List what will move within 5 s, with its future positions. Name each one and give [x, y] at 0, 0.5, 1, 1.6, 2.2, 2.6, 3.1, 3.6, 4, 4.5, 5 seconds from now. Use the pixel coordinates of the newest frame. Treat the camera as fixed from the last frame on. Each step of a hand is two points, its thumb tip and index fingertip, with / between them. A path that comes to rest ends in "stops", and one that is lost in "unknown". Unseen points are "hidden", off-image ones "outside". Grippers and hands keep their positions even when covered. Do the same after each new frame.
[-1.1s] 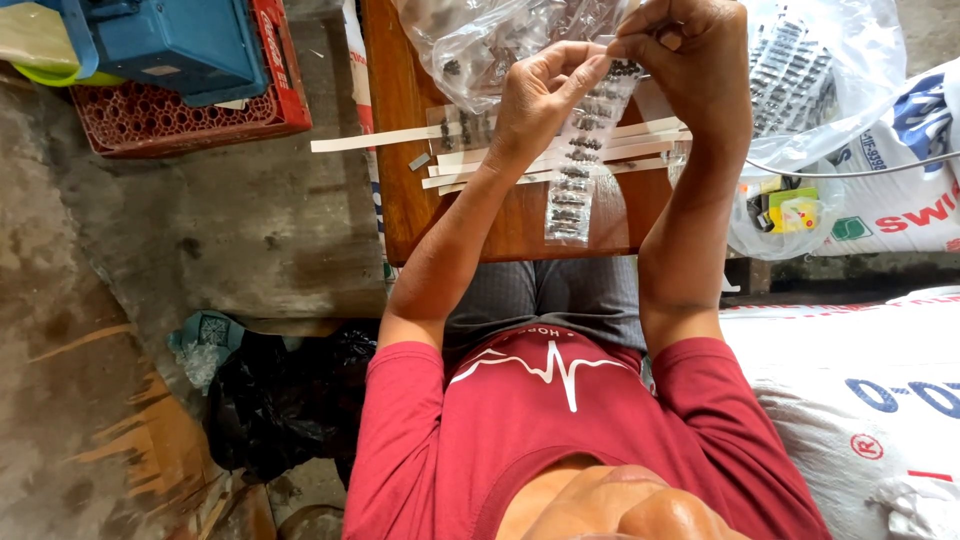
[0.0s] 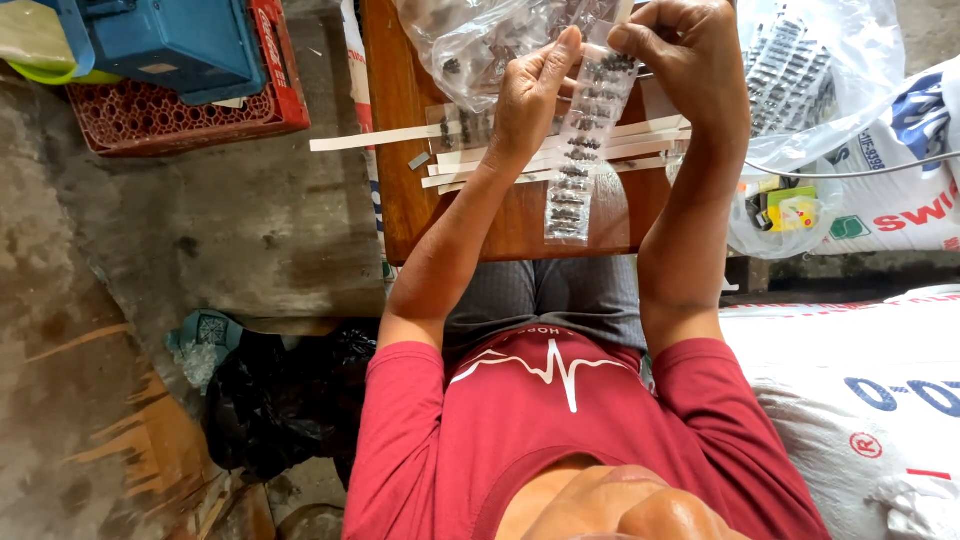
narrow white cardboard strip: [621, 10] [624, 12] [623, 11] [624, 15] [620, 15] [619, 20] [608, 26] [608, 27] [595, 27] [593, 29] [601, 32]
purple and metal stapler: hidden hidden hidden hidden hidden hidden [644, 70] [644, 70] [651, 65] [674, 15] [666, 25]
left hand: [573, 39]/[599, 56] [608, 68]/[608, 63] [607, 69]/[606, 57] [608, 70]/[608, 68] [604, 71]/[605, 61] [595, 62]/[599, 61] [589, 58]/[592, 60] [588, 57]/[591, 58] [577, 51]/[583, 49] [576, 50]/[580, 50] [586, 52]/[589, 54]
right hand: [611, 29]/[623, 45] [612, 35]/[624, 47] [608, 40]/[622, 46] [604, 48]/[626, 49] [610, 41]/[619, 46] [604, 45]/[619, 51] [630, 30]/[620, 34] [625, 33]/[620, 35] [635, 95]/[642, 37] [663, 31]/[668, 31] [615, 43]/[632, 41]

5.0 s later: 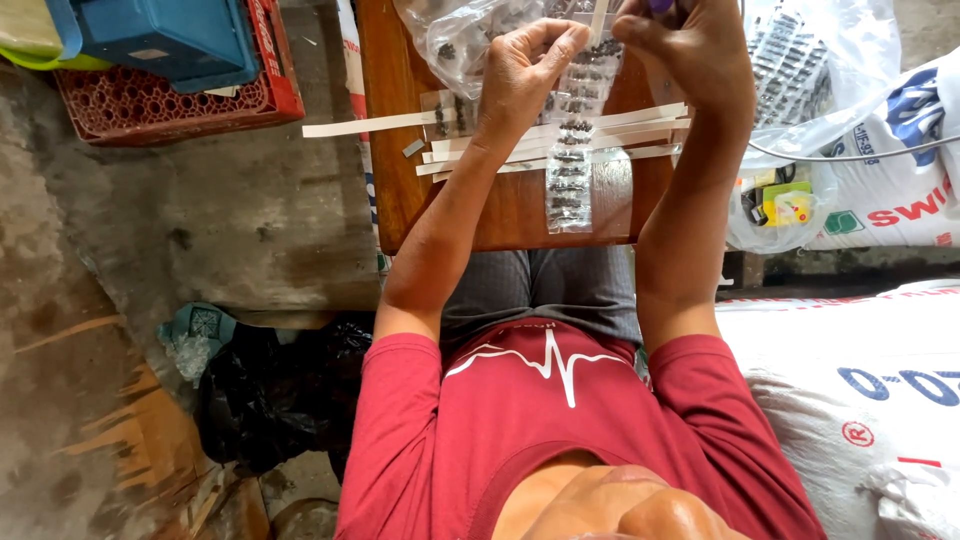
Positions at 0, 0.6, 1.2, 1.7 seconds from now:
narrow white cardboard strip: [600, 15] [609, 11] [629, 10] [636, 11]
purple and metal stapler: [666, 8] [662, 19] [643, 41] [644, 38]
right hand: [614, 26]/[632, 24] [624, 48]/[636, 23] [601, 77]/[623, 29] [594, 70]/[617, 31]

